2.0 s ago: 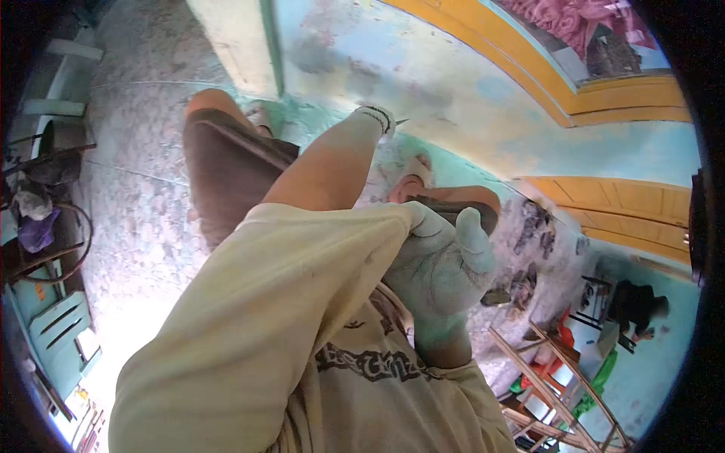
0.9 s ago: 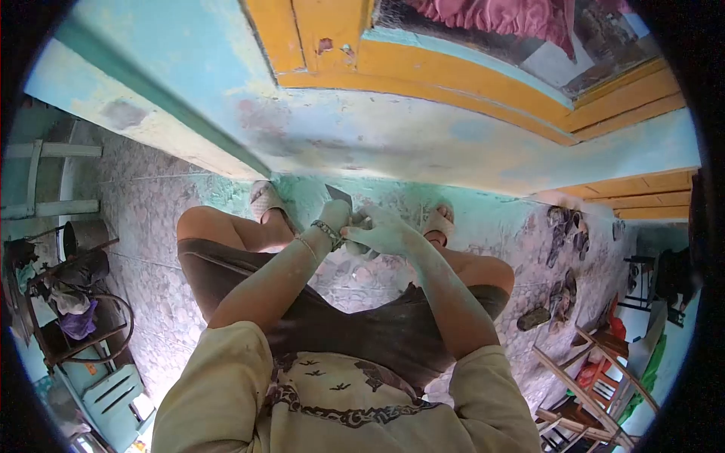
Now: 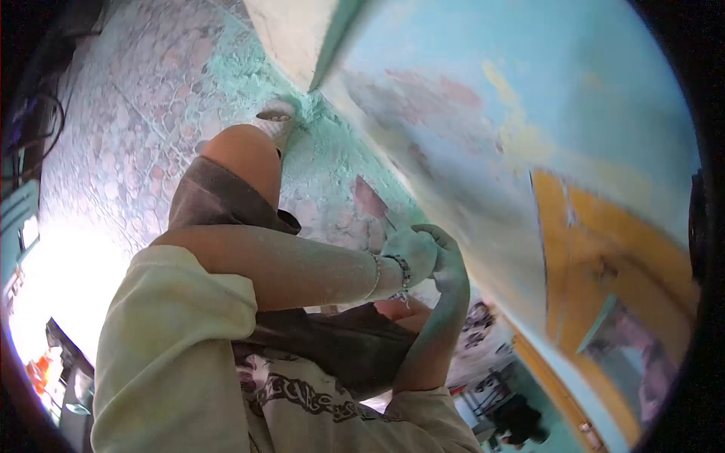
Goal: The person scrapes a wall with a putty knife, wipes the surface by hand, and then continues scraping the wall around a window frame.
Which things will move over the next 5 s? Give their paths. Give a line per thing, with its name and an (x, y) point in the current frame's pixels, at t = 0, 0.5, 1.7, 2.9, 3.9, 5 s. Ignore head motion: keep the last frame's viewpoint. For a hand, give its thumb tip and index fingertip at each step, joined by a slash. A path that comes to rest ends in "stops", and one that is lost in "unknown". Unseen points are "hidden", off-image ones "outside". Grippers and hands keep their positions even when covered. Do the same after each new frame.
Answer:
metal putty knife with yellow handle: (383, 217) (391, 237) (505, 288) (515, 281) (515, 291) (512, 279)
left hand: (419, 249)/(408, 232) (426, 274)/(422, 245) (512, 285)/(507, 229) (527, 296)/(541, 241) (522, 289)/(522, 225) (518, 280)/(511, 217)
right hand: (418, 236)/(413, 232) (423, 257)/(419, 244) (502, 332)/(506, 301) (504, 331)/(508, 297) (509, 339)/(503, 307) (509, 329)/(500, 299)

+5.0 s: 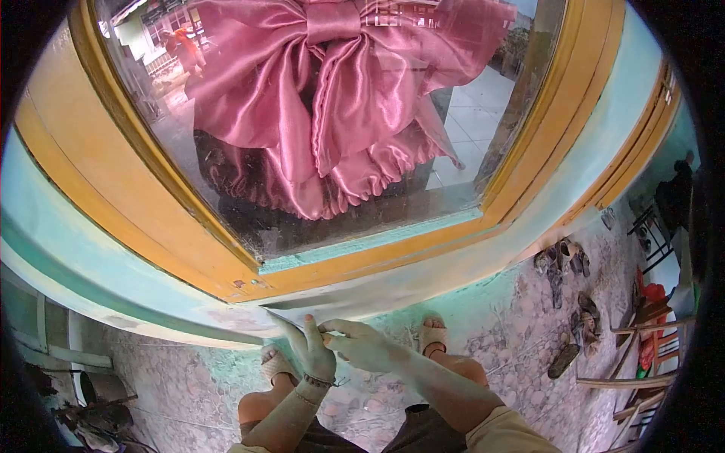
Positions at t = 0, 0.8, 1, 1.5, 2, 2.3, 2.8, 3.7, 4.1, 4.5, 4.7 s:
metal putty knife with yellow handle: (300, 325) (294, 326) (298, 326) (290, 330) (288, 330) (287, 330) (274, 333) (286, 333) (281, 334) stops
left hand: (310, 318)/(278, 308) (304, 318)/(273, 308) (306, 321)/(275, 309) (300, 320)/(269, 310) (294, 324)/(255, 314) (299, 328)/(259, 314) (290, 333)/(252, 315) (301, 332)/(258, 313) (294, 332)/(253, 314) stops
right hand: (329, 341)/(321, 335) (321, 340)/(316, 336) (325, 339)/(320, 338) (314, 343)/(312, 339) (310, 343)/(304, 337) (310, 340)/(308, 334) (299, 345)/(297, 340) (311, 344)/(308, 338) (306, 347)/(304, 339) stops

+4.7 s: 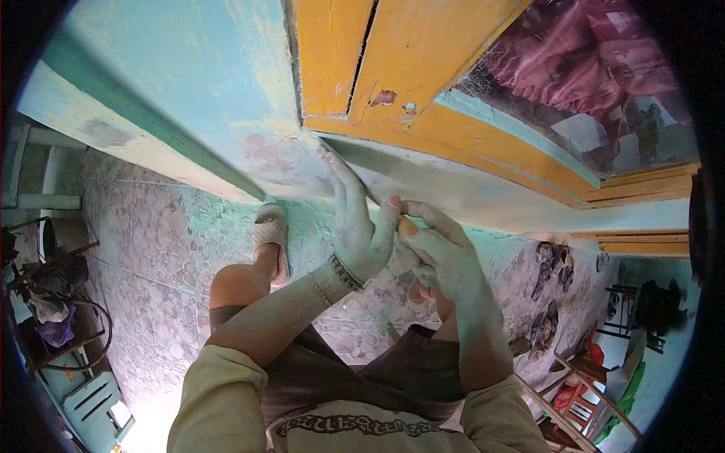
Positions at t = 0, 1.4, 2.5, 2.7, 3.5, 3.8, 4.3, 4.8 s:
metal putty knife with yellow handle: (370, 196) (375, 197) (363, 197) (345, 194) stops
left hand: (394, 199)/(333, 153) (391, 196)/(336, 159) (374, 195)/(319, 156) (370, 192)/(313, 157) (368, 193)/(314, 159) (368, 193)/(311, 159) (375, 195)/(322, 158) (370, 194)/(315, 160)
right hand: (409, 223)/(394, 213) (409, 225)/(398, 216) (397, 226)/(384, 215) (380, 224)/(369, 210) (381, 222)/(370, 210) (382, 220)/(371, 210) (387, 221)/(376, 210) (381, 217)/(371, 210)

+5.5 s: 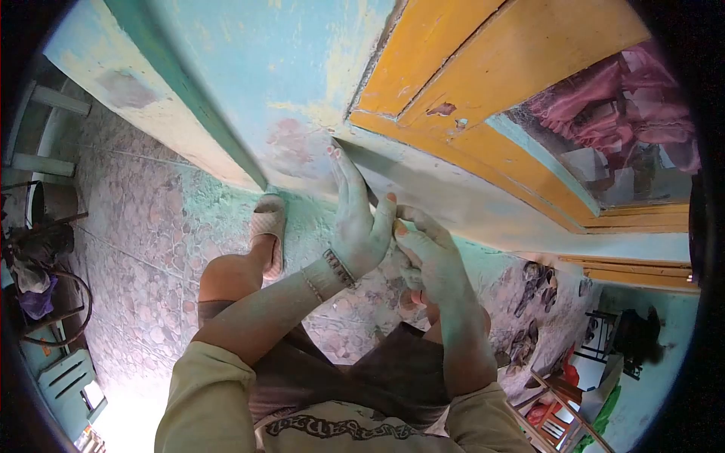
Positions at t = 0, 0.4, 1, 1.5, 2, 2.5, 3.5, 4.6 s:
metal putty knife with yellow handle: (372, 198) (374, 197) (368, 196) (367, 197) (366, 195) (363, 194) (362, 192) (399, 196)
right hand: (402, 222)/(390, 215) (404, 225)/(390, 215) (397, 223)/(385, 214) (396, 227)/(384, 216) (394, 223)/(383, 214) (392, 222)/(381, 211) (390, 221)/(379, 211) (432, 224)/(416, 211)

